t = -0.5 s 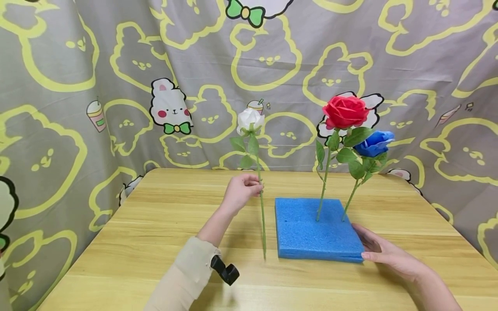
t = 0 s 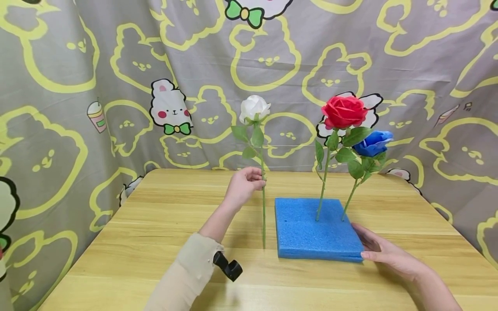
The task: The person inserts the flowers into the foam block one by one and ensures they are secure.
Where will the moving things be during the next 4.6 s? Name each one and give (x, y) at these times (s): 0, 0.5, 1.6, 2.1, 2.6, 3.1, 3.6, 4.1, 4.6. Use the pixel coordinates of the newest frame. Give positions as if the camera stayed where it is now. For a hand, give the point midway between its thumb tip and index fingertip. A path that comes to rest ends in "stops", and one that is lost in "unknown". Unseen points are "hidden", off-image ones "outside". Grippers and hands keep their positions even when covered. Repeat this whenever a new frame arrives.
white artificial rose: (261, 156) (266, 144) (286, 144) (289, 148) (292, 152) (293, 156) stops
left hand: (265, 179) (272, 170) (290, 171) (292, 176) (293, 181) (293, 185) stops

